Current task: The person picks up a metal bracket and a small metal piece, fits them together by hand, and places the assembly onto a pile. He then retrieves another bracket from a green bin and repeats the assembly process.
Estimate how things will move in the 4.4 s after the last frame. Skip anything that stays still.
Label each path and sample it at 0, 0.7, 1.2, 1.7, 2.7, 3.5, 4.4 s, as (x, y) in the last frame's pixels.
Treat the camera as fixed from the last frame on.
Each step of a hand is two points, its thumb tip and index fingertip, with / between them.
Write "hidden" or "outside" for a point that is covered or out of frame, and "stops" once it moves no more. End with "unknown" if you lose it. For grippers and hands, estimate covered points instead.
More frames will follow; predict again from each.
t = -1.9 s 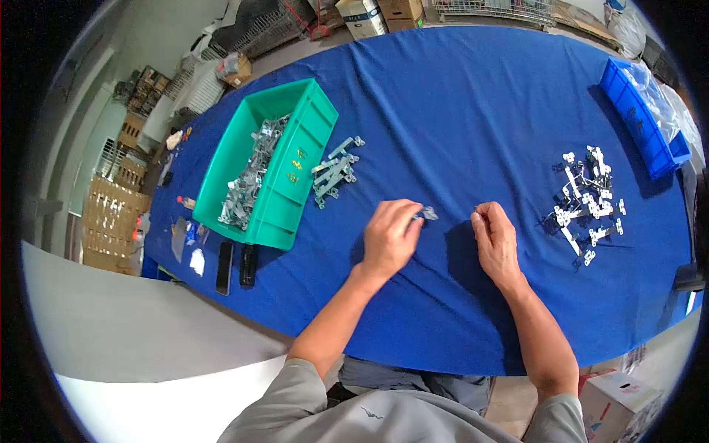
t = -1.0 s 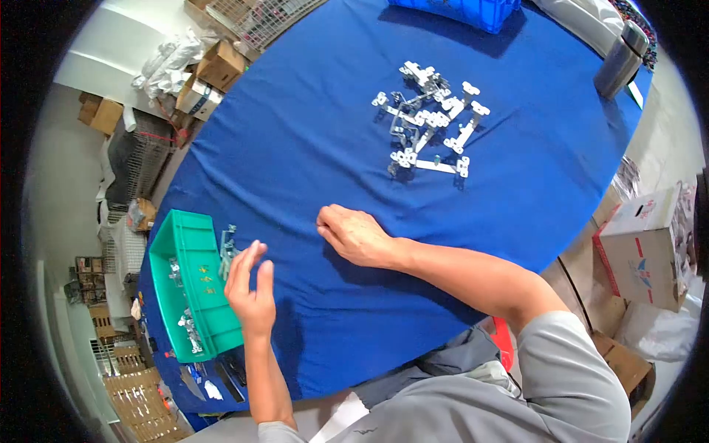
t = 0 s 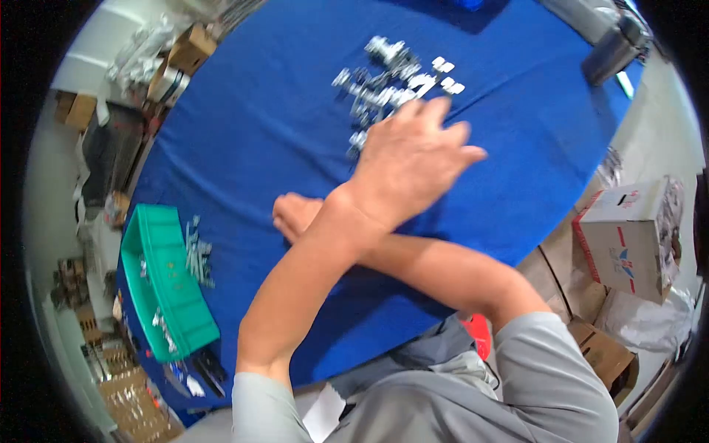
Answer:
bent silver metal bracket: (448, 90) (291, 143) (261, 250) (257, 238) (267, 231) (286, 234) (274, 232)
left hand: (471, 153)/(452, 140) (264, 177)/(262, 147) (260, 274)/(258, 268) (264, 246)/(248, 234) (260, 243)/(257, 227) (267, 243)/(262, 230) (262, 245)/(255, 231)

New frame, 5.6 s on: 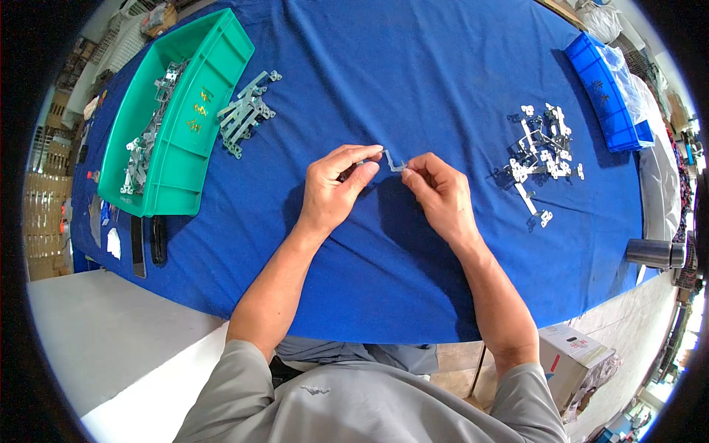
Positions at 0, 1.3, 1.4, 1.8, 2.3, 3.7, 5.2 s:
bent silver metal bracket: (389, 162) (384, 154) (386, 156) (385, 155) (393, 166) (396, 173) (402, 181)
left hand: (374, 164)/(378, 148) (370, 160)/(373, 148) (372, 161)/(374, 146) (370, 161)/(374, 147) (376, 171)/(381, 155) (378, 172)/(384, 159) (385, 179)/(392, 167)

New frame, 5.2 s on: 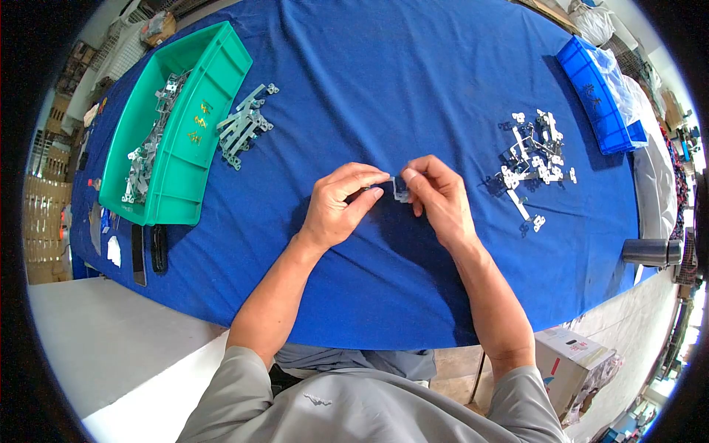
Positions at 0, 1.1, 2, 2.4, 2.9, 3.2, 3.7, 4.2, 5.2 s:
bent silver metal bracket: (395, 190) (393, 186) (380, 168) (391, 184) (380, 166) (380, 168) (385, 170) (392, 172) (382, 164)
left hand: (379, 189)/(386, 177) (374, 187)/(382, 174) (364, 172)/(368, 161) (371, 185)/(379, 173) (365, 170)/(368, 161) (369, 174)/(371, 163) (372, 183)/(374, 163) (378, 187)/(384, 166) (369, 174)/(371, 159)
right hand: (408, 171)/(402, 173) (399, 181)/(396, 182) stops

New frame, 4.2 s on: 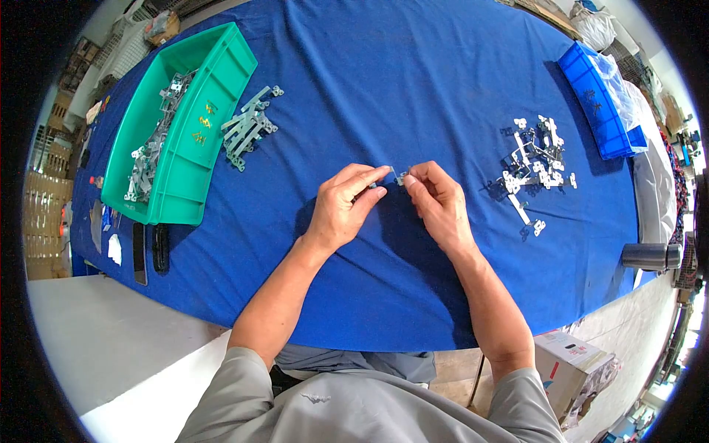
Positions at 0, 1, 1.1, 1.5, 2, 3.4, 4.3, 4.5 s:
small metal pin: (407, 174) (401, 175) (401, 175) (403, 180) (416, 166) (418, 164) (402, 176) (422, 164)
left hand: (382, 191)/(388, 170) (373, 177)/(375, 162) (372, 178)/(375, 163) (375, 184)/(378, 162) (380, 188)/(387, 168) (371, 180)/(373, 161) (378, 189)/(385, 169) (374, 184)/(378, 164)

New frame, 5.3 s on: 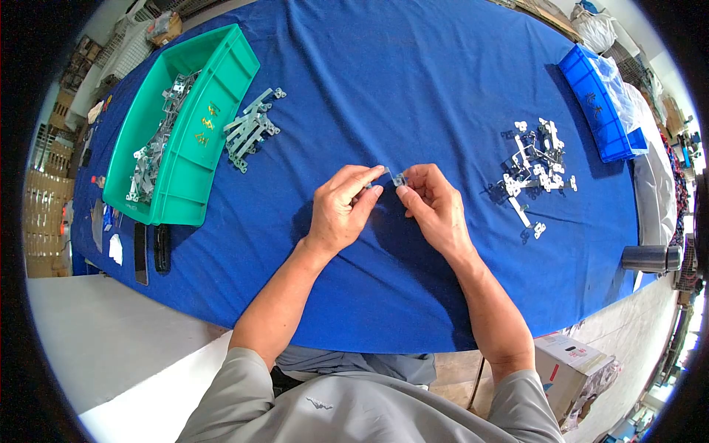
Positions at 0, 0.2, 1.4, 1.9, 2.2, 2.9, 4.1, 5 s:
bent silver metal bracket: (391, 176) (397, 183) (387, 171) (389, 173) (393, 179) (382, 183) (375, 176) (390, 190)
small metal pin: (403, 182) (409, 177) (420, 167) (404, 181) (402, 180) (409, 179) (395, 187) (399, 184)
left hand: (376, 189)/(382, 169) (379, 191)/(386, 174) (373, 184)/(375, 163) (376, 186)/(379, 166) (380, 192)/(385, 172) (382, 196)/(387, 171) (361, 178)/(366, 161) (376, 186)/(383, 178)
right hand: (402, 187)/(404, 185) (411, 182)/(413, 178) (416, 176)/(411, 181) (404, 187)/(405, 186) (402, 188)/(406, 184) (412, 180)/(414, 177) (397, 193)/(395, 195) (404, 186)/(396, 187)

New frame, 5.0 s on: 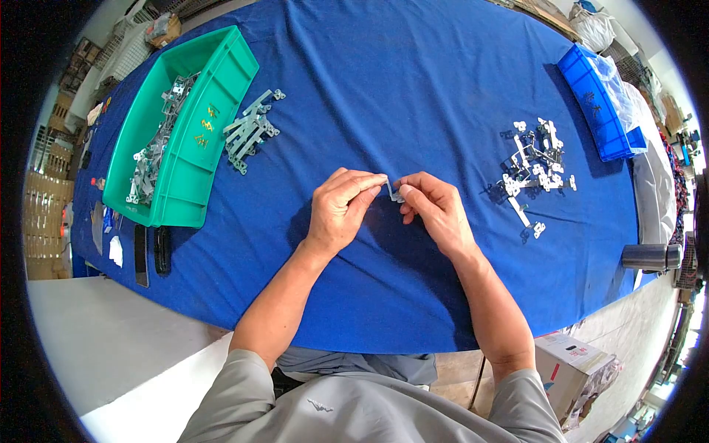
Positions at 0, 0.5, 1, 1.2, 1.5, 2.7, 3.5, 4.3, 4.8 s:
bent silver metal bracket: (390, 190) (379, 173) (382, 176) (390, 184) (392, 191) (390, 189) (381, 174) (396, 195) (380, 174)
left hand: (375, 187)/(382, 179) (363, 176)/(371, 167) (365, 178)/(373, 167) (369, 183)/(378, 171) (374, 187)/(384, 178) (370, 184)/(382, 174) (363, 177)/(371, 166) (376, 189)/(387, 179) (363, 177)/(371, 166)

